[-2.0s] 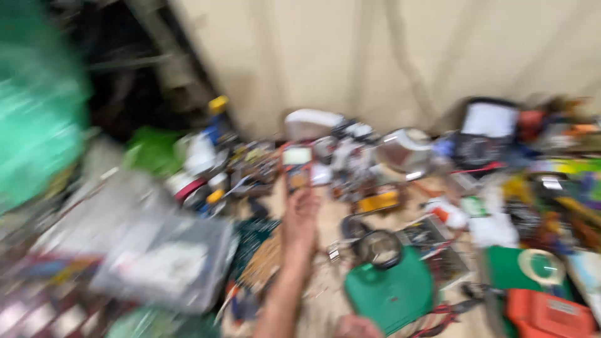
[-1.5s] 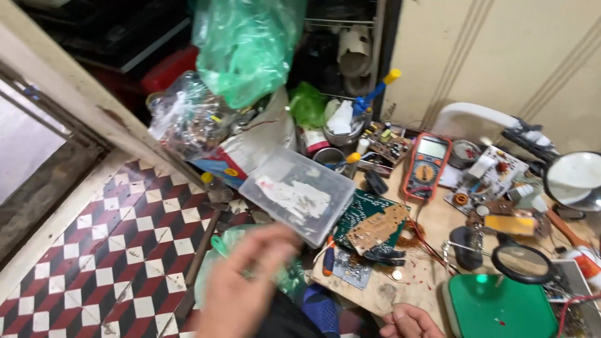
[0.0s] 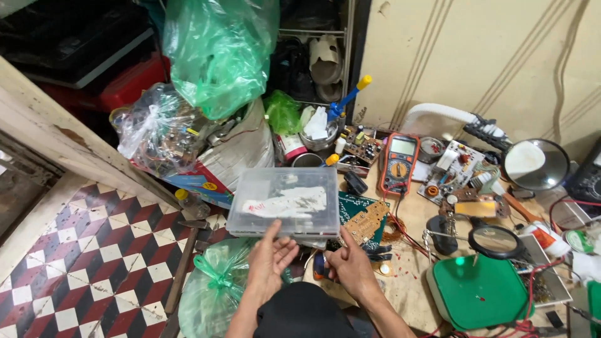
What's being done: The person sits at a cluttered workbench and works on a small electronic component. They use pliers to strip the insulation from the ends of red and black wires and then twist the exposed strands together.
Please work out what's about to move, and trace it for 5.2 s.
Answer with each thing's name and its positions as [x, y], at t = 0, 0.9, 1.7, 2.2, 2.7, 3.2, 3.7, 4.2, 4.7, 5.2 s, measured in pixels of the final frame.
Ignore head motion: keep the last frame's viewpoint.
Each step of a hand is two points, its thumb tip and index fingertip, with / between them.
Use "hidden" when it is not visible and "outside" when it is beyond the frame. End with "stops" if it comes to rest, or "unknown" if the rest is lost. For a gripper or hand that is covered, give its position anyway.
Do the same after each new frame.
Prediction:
left hand: [279, 221]/[279, 230] [259, 238]/[260, 227] [478, 315]/[477, 299] [479, 296]/[476, 294] [449, 288]/[449, 284] [434, 280]/[430, 279] [442, 282]/[441, 278] [431, 284]/[430, 279] [433, 289]/[433, 286] [434, 290]/[435, 290]
right hand: [327, 253]/[342, 224] [405, 294]/[405, 301] [506, 311]/[503, 312] [493, 275]/[496, 270] [525, 328]/outside outside outside outside outside outside

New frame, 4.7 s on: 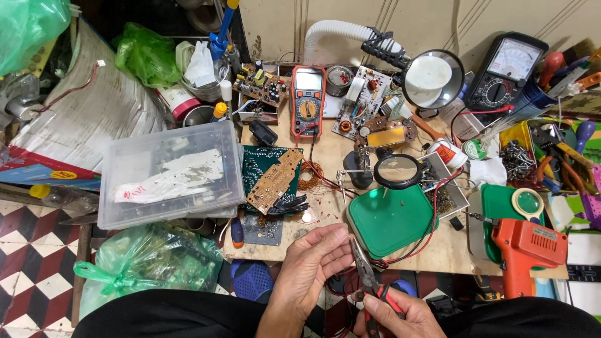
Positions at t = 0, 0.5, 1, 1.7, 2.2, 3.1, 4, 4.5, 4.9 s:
red-handled needle-nose pliers: [375, 290] [377, 290] [377, 291] [377, 294] [379, 293] [380, 296] [396, 310] [392, 306] [386, 303]
tiny electronic component: [351, 237] [351, 239] [352, 239] [352, 239] [351, 242] [352, 243] [357, 263] [363, 256] [361, 252]
left hand: [342, 232]/[345, 228] [343, 234]/[347, 231] [342, 234]/[351, 230] [341, 234]/[351, 231] [343, 235]/[352, 234] [345, 237]/[355, 236] [354, 254]/[365, 259] [354, 247]/[364, 247] [350, 241]/[359, 240]
right hand: [364, 297]/[351, 307] [366, 298]/[351, 306] [370, 303]/[353, 302] [370, 306]/[353, 301] [375, 306]/[358, 314] [376, 309]/[356, 312] [393, 324]/[383, 337] [391, 324]/[368, 320] [383, 322]/[362, 314]

